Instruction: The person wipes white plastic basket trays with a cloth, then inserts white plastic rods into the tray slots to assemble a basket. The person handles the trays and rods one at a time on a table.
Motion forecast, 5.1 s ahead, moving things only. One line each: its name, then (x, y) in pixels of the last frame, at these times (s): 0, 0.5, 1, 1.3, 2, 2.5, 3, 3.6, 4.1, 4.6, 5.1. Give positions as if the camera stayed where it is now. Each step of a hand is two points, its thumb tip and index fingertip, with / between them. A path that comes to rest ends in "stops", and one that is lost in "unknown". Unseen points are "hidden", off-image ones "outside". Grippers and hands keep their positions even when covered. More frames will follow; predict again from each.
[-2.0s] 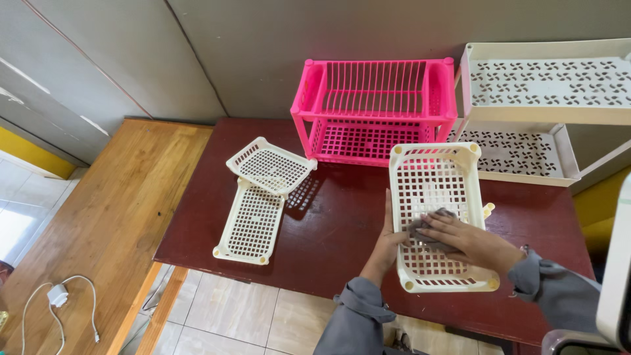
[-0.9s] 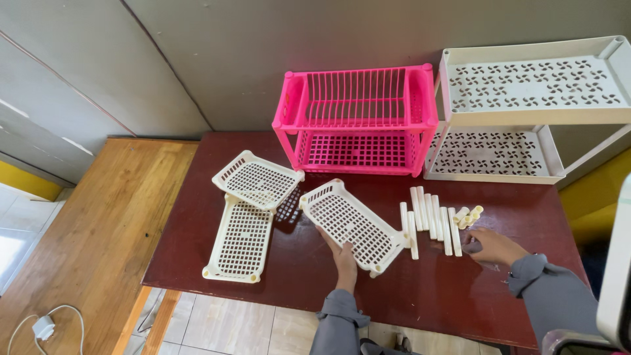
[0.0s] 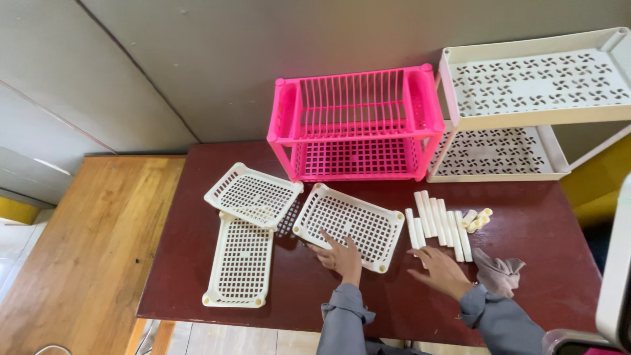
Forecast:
white plastic basket tray: (348, 227) (344, 224) (338, 214) stops
white plastic basket tray: (242, 260) (242, 260) (242, 260) (249, 257) (185, 221) (313, 253) (353, 275) (355, 277) (364, 284) (369, 276) (370, 276)
gray cloth: (498, 272) (498, 272) (498, 272) (498, 272) (498, 272) (498, 272) (498, 272) (487, 264) (477, 251) (382, 261) (389, 262)
left hand: (347, 238)/(319, 229) (281, 222)/(273, 213) (240, 244)/(222, 237) (223, 253)/(215, 256) (165, 224)/(156, 224) (304, 227)/(308, 219) (352, 245)/(354, 240) (353, 254)/(351, 242) (370, 282)/(353, 262) stops
right hand: (412, 273)/(412, 253) (377, 265)/(374, 252) (378, 247)/(367, 240) (379, 244)/(362, 236) (376, 243)/(361, 234) (401, 235)/(391, 235) (399, 272)/(405, 276) (474, 269)/(491, 253) (470, 251)/(484, 237) (376, 291)/(368, 271) (380, 282)/(379, 261)

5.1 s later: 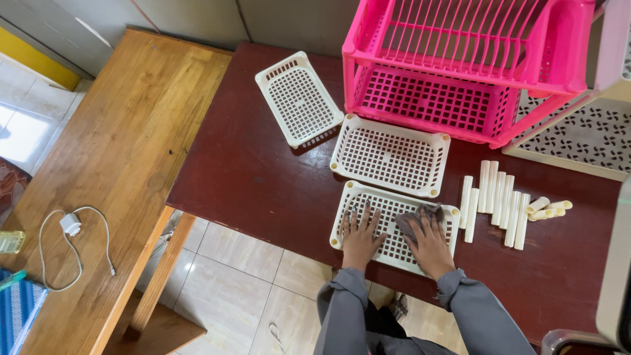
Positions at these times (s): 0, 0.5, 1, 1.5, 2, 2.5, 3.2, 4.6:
gray cloth: (418, 221) (407, 213) (399, 215) (356, 219) (359, 207) (361, 203) (411, 220) (414, 225)
left hand: (387, 234)/(379, 209) (346, 204)/(338, 183) (343, 208)/(339, 184) (342, 210)/(339, 185) (349, 209)/(342, 183) (351, 207)/(341, 184) (343, 208)/(344, 183) (342, 214)/(346, 182)
right hand: (405, 238)/(409, 217) (394, 231)/(399, 216) (397, 241)/(403, 220) (358, 243)/(365, 229) (364, 228)/(372, 216) (373, 225)/(379, 212) (412, 244)/(414, 218) (408, 246)/(406, 223)

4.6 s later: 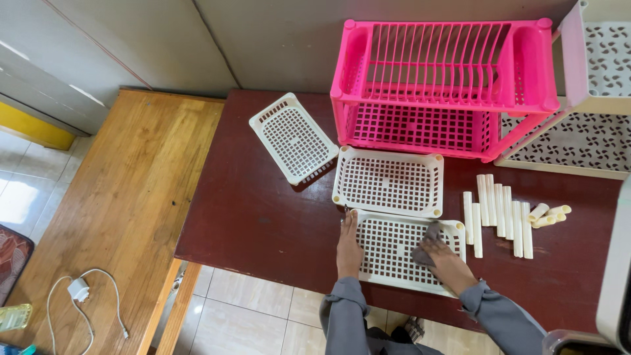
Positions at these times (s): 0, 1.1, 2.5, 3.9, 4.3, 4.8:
gray cloth: (428, 246) (401, 245) (406, 246) (403, 241) (421, 242) (423, 246)
right hand: (424, 265)/(419, 242) (399, 269)/(395, 243) (404, 267)/(401, 242) (400, 256)/(396, 236) (419, 263)/(412, 240) (413, 260)/(412, 239)

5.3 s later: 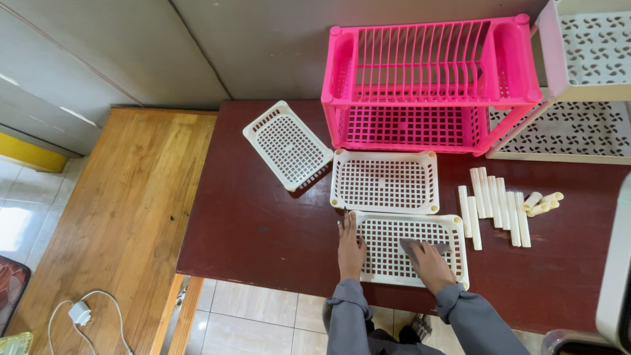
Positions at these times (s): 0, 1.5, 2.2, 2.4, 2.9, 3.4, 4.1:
gray cloth: (419, 248) (416, 250) (378, 206) (379, 206) (378, 204) (378, 218) (396, 230)
right hand: (412, 261)/(411, 244) (410, 258)/(405, 248) (368, 224)/(355, 212) (366, 227)/(359, 213) (365, 223)/(359, 214) (375, 233)/(364, 219) (389, 247)/(383, 233)

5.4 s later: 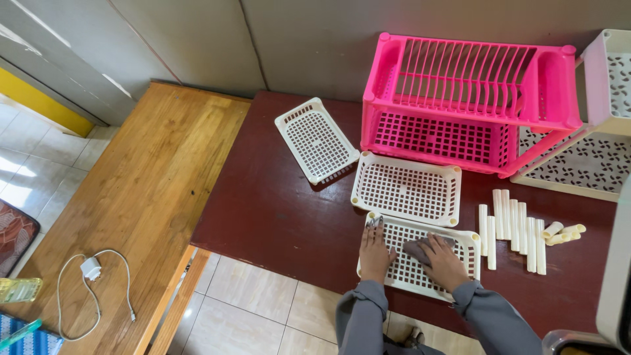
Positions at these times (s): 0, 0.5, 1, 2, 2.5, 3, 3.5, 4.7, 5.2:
gray cloth: (423, 248) (435, 251) (436, 254) (422, 264) (423, 265) (422, 272) (429, 275) (438, 263) (436, 274)
right hand: (422, 265)/(418, 240) (431, 265)/(425, 240) (434, 270)/(429, 244) (415, 277)/(416, 254) (419, 278)/(412, 261) (423, 283)/(408, 267) (430, 287)/(417, 271) (433, 279)/(428, 260) (447, 293)/(427, 271)

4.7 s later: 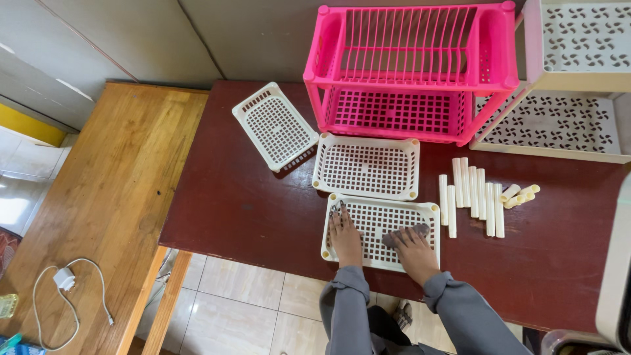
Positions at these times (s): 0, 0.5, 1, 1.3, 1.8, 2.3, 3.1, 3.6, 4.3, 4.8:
gray cloth: (403, 236) (402, 246) (393, 245) (396, 236) (398, 227) (391, 242) (399, 226) (395, 235) (394, 239) (389, 229)
left hand: (360, 230)/(346, 213) (357, 228)/(345, 212) (355, 228)/(343, 209) (363, 228)/(345, 210) (383, 241)/(345, 212) (383, 242)/(348, 213) (382, 244)/(344, 214) (381, 243)/(344, 215) (356, 219)/(346, 193) (360, 222)/(345, 192)
right hand: (399, 251)/(393, 233) (413, 263)/(392, 245) (401, 261)/(389, 243) (404, 255)/(391, 235) (405, 246)/(396, 226) (394, 258)/(385, 234) (405, 246)/(396, 220) (406, 247)/(391, 225) (395, 249)/(388, 233) (383, 234)/(386, 220)

